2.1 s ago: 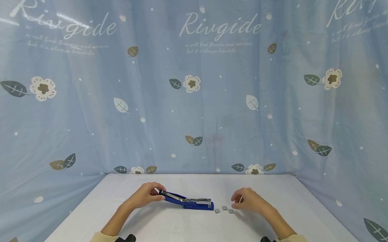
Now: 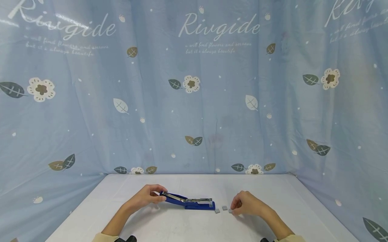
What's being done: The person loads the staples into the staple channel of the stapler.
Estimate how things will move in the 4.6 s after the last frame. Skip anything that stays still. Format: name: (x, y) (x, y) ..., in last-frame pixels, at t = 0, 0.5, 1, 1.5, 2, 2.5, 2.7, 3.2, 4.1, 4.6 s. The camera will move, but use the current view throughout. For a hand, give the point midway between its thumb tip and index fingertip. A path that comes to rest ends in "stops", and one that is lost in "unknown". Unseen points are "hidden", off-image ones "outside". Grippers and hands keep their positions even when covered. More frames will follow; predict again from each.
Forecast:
small silver staple strip: (230, 211) (230, 211) (230, 207) (230, 204) (228, 196) (221, 194) (219, 194) (214, 194) (210, 198) (209, 199)
right hand: (232, 215) (232, 214) (232, 210) (231, 207) (229, 200) (221, 198) (219, 197) (215, 198) (210, 201) (209, 202)

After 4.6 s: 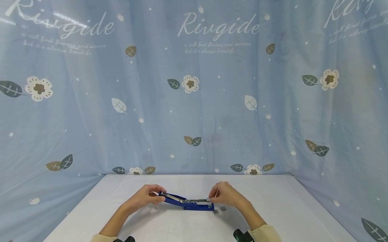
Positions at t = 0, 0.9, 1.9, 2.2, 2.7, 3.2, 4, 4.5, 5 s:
right hand: (208, 203) (208, 203) (208, 203) (208, 203) (209, 203) (211, 202) (222, 207) (223, 209) (224, 211)

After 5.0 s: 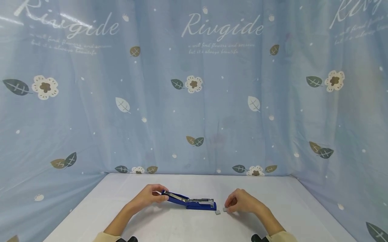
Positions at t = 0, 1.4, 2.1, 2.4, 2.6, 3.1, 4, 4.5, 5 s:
small silver staple strip: (225, 209) (225, 209) (225, 209) (225, 208) (225, 208) (225, 205) (220, 200) (215, 198) (209, 198)
right hand: (225, 212) (226, 212) (226, 212) (226, 211) (226, 210) (226, 208) (221, 202) (214, 201) (209, 202)

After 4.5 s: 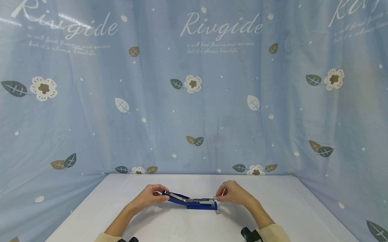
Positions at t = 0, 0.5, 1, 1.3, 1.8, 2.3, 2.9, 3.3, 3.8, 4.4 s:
small silver staple strip: (215, 198) (209, 198) (206, 199) (205, 200) (205, 199) (205, 200) hidden hidden hidden hidden
right hand: (215, 201) (209, 201) (206, 202) (205, 203) (206, 203) (212, 203) (219, 208) (220, 211) (220, 214) (219, 215)

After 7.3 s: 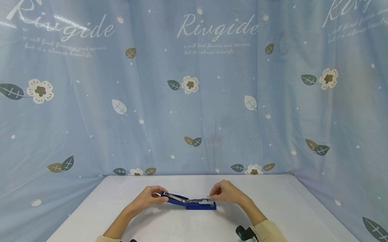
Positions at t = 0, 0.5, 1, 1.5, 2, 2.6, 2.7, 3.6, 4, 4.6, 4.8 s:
small silver staple strip: (209, 197) (203, 196) (200, 199) (200, 199) (199, 200) (199, 200) (199, 200) (200, 200) hidden hidden hidden
right hand: (209, 200) (204, 200) (201, 202) (200, 203) (200, 203) (201, 204) (201, 203) (210, 203) (214, 207) stops

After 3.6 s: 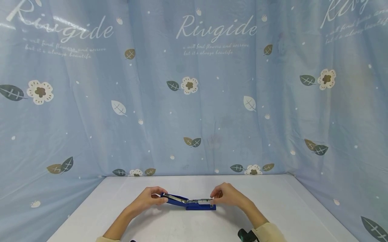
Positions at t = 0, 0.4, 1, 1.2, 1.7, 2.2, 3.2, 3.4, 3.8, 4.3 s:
blue stapler: (188, 204) (188, 203) (188, 203) (188, 203) (189, 203) (189, 203) (192, 201) (192, 201) (193, 200) (196, 201)
left hand: (165, 199) (165, 199) (165, 199) (165, 199) (167, 196) (170, 192) (184, 185) (186, 184) (191, 185) (204, 190)

